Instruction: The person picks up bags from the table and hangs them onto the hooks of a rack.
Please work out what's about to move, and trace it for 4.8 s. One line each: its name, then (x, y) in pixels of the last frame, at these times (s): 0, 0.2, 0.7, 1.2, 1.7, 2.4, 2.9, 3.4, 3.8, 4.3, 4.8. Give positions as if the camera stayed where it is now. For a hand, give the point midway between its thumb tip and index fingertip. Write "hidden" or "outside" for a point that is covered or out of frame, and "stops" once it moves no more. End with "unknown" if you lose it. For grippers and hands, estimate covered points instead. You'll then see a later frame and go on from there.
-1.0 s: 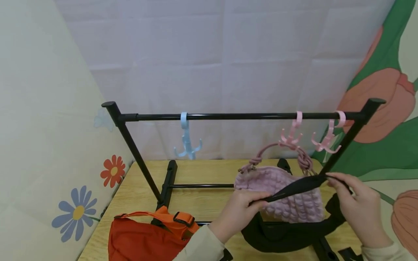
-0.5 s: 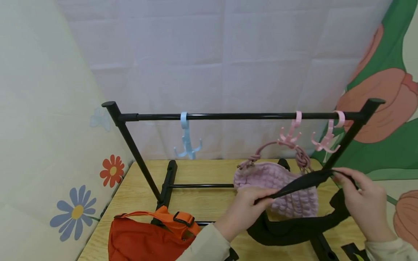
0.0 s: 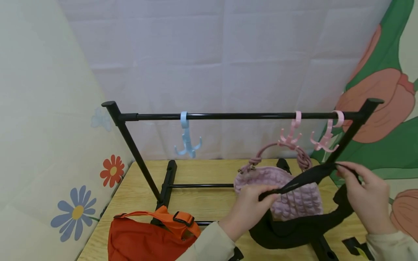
black shoulder bag: (299, 228) (299, 227) (300, 222) (299, 217) (300, 215) (302, 211) (304, 203) (305, 201) (305, 200) stops
left hand: (285, 195) (283, 193) (283, 183) (283, 175) (282, 165) (286, 154) (289, 151) (297, 155) (297, 148) (296, 143) (296, 144)
right hand: (344, 164) (344, 163) (344, 157) (344, 154) (344, 151) (347, 145) (351, 139) (351, 136) (349, 136) stops

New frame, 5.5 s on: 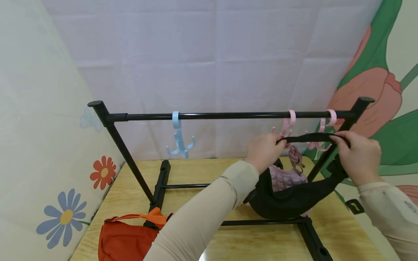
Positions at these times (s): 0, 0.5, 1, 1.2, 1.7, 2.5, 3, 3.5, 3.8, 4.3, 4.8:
left hand: (288, 144) (288, 145) (289, 145) (291, 142) (296, 137) (291, 140) (289, 143) (289, 145) (290, 144) (292, 148) (295, 154)
right hand: (340, 135) (338, 136) (340, 134) (342, 134) (343, 135) (338, 136) (335, 137) (334, 139) (334, 142) (332, 146) (331, 150)

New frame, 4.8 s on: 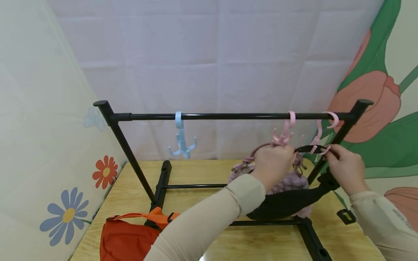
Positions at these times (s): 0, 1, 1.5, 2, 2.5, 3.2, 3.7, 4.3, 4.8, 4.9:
black shoulder bag: (291, 203) (296, 216) (296, 216) (296, 218) stops
left hand: (295, 154) (288, 178) (282, 183) (271, 191) (267, 199) (247, 201) (233, 201) (216, 202) (198, 202) (195, 203)
right hand: (331, 151) (327, 154) (324, 159) (325, 172) (328, 180) (334, 186) (321, 193) (304, 199) (296, 201) (294, 202)

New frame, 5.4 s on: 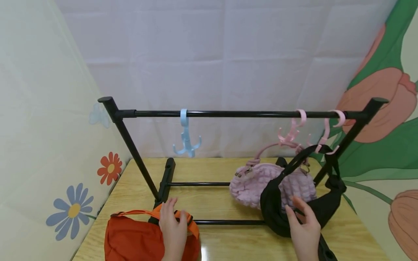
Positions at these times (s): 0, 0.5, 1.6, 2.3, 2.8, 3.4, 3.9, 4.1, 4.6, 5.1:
red-orange bag with orange strap: (149, 239) (149, 239) (153, 240) (165, 243) (180, 240) (188, 235) (194, 230) (199, 225) (207, 220) (202, 219)
left hand: (181, 207) (163, 212) (161, 206) (162, 200) (179, 200) (194, 195) (189, 194) (189, 197) (185, 198) (173, 189)
right hand: (294, 203) (289, 204) (262, 205) (226, 213) (204, 211) (205, 205) (208, 200) (208, 195) (213, 189) (217, 185)

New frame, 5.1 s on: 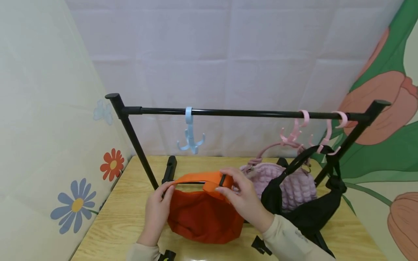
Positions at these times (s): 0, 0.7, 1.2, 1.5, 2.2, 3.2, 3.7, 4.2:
red-orange bag with orange strap: (205, 215) (199, 211) (195, 206) (193, 204) (190, 201) (186, 198) (185, 201) (186, 205)
left hand: (175, 186) (169, 173) (166, 165) (164, 161) (161, 154) (161, 144) (163, 140) (166, 142)
right hand: (220, 183) (220, 174) (219, 174) (218, 173) (214, 168) (212, 158) (212, 153) (215, 151)

